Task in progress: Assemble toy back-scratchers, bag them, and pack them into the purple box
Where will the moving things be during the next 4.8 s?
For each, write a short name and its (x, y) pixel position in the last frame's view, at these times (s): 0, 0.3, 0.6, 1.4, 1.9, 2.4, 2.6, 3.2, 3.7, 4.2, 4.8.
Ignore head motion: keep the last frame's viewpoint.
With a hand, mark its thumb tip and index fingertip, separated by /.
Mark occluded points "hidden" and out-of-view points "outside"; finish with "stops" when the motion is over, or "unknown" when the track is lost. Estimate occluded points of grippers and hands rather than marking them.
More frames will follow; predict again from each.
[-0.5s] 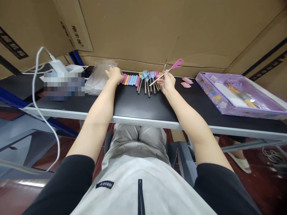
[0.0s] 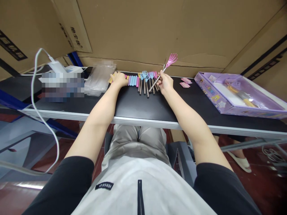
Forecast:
pink-claw telescopic back-scratcher: (162, 72) (154, 82) (152, 84) (152, 84) (161, 77) (166, 76) (167, 77) (169, 75) (167, 74) (167, 73) (177, 70)
pink handle grip: hidden hidden hidden hidden (135, 79) (141, 79) (142, 79) (144, 79) (146, 77) (152, 77) (163, 78)
left hand: (128, 80)/(125, 79) (128, 81)/(125, 79) (129, 81)/(125, 79) (126, 79)/(121, 78) (134, 80)/(133, 78) (137, 82)/(136, 79) (137, 82)/(136, 79) (138, 81)/(138, 79) (142, 81)/(140, 78) (148, 82)/(147, 79) (153, 82)/(153, 80)
right hand: (159, 67)/(159, 74) (152, 78)/(154, 81) (150, 81)/(151, 83) (150, 80)/(150, 82) (159, 68)/(159, 76) (166, 67)/(165, 76) (167, 66)/(166, 76) (169, 65)/(169, 75) (169, 63)/(168, 74) (161, 63)/(165, 75) (176, 61)/(174, 70)

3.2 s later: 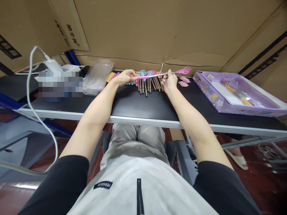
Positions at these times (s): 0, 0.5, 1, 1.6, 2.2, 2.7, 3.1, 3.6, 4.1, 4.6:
pink-claw telescopic back-scratcher: (168, 73) (166, 72) (165, 72) (175, 69) (169, 85) stops
pink handle grip: (142, 78) (144, 76) (150, 76) (162, 77) (171, 91) stops
bunch of colorful back-scratcher shafts: (150, 82) (150, 82) (150, 82) (150, 82) (150, 82) (150, 82) (149, 81) (142, 81) stops
left hand: (136, 80)/(136, 78) (141, 80)/(138, 77) (146, 80)/(145, 77) (151, 81)/(151, 79) (138, 79)/(141, 79) (134, 77)/(137, 75) (125, 75)/(128, 73) (130, 76)/(131, 76) (132, 77)/(132, 78) (131, 77)/(134, 78)
right hand: (167, 63)/(168, 73) (167, 62)/(167, 73) (160, 61)/(164, 73) (175, 60)/(172, 69) (167, 84)/(166, 82) (179, 65)/(175, 67) (156, 81)/(157, 82) (147, 82)/(150, 81) (154, 71)/(152, 72) (171, 81)/(172, 81)

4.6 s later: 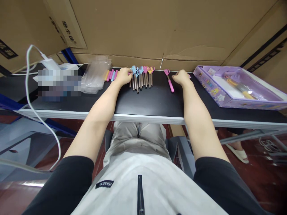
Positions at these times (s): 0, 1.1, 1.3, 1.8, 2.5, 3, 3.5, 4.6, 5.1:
pink-claw telescopic back-scratcher: (170, 80) (165, 73) (160, 67) (158, 66) (155, 66) (153, 65) (157, 63) (160, 60) (156, 64)
pink handle grip: (171, 86) (165, 83) (152, 80) (144, 72) (141, 72) (139, 70) (123, 69) (125, 66) (141, 70)
left hand: (131, 74)/(133, 75) (137, 72)/(140, 73) (147, 71)/(147, 71) (144, 74)/(146, 74) (143, 73)/(143, 75) (142, 72)/(141, 73) (128, 67)/(125, 70) (130, 63)/(127, 68) (144, 71)/(144, 74)
right hand: (171, 77)/(173, 77) (163, 72)/(162, 72) (157, 68)/(158, 68) (151, 61)/(155, 67) (159, 57)/(157, 64) (167, 52)/(160, 63) (185, 48)/(184, 60) (194, 52)/(189, 56) (166, 50)/(161, 62)

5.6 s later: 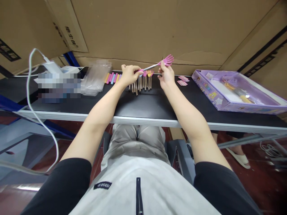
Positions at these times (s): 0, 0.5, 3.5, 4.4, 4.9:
pink-claw telescopic back-scratcher: (154, 66) (164, 64) (163, 84) stops
pink handle grip: (139, 71) (128, 70) (165, 90) stops
long clear plastic bag: hidden hidden hidden (99, 73) (92, 55)
left hand: (141, 72)/(141, 74) (134, 69)/(131, 73) (83, 77)/(72, 68) (114, 78)/(96, 74) (90, 64)/(89, 58)
right hand: (162, 55)/(159, 65) (198, 58)/(190, 61) (167, 75)/(167, 78) (164, 78)/(163, 80) (162, 73)/(163, 78)

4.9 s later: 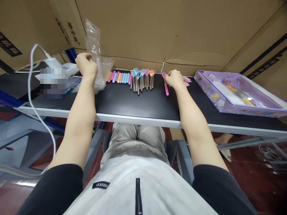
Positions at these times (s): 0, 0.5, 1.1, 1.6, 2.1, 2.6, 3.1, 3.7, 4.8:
long clear plastic bag: (94, 53) (110, 32) (127, 54) (128, 59) (129, 59) (133, 65) (131, 73) (127, 75) (125, 77)
left hand: (92, 61)/(91, 55) (123, 55)/(114, 34) (137, 61)/(132, 54) (133, 56)/(131, 58) (135, 54)/(133, 60) (123, 63)/(118, 51) (142, 76)/(146, 68) (139, 80)/(144, 78) (132, 80)/(135, 79)
right hand: (164, 73)/(166, 78) (153, 60)/(153, 70) (149, 74)/(151, 73) (150, 74)/(153, 71) (153, 71)/(156, 71) (153, 72)/(156, 71) (144, 73)/(149, 74) (145, 80)/(150, 79) (158, 82)/(159, 79)

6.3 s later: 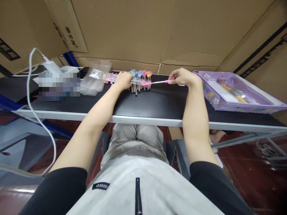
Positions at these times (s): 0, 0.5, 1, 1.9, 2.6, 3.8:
pink-claw telescopic back-scratcher: (161, 82) (143, 81) (136, 80) (129, 79) (127, 79) (131, 78)
pink handle grip: (173, 81) (155, 82) (152, 81) (144, 81) (141, 83) (144, 85)
long clear plastic bag: (120, 78) (121, 78) (122, 79) (124, 79) (123, 78) (127, 76)
left hand: (129, 81)/(132, 81) (130, 82)/(132, 81) (130, 81)/(133, 81) (131, 81)/(134, 81) (131, 82)/(135, 82) (138, 80)/(144, 81)
right hand: (164, 85)/(169, 83) (145, 84)/(149, 80) unknown

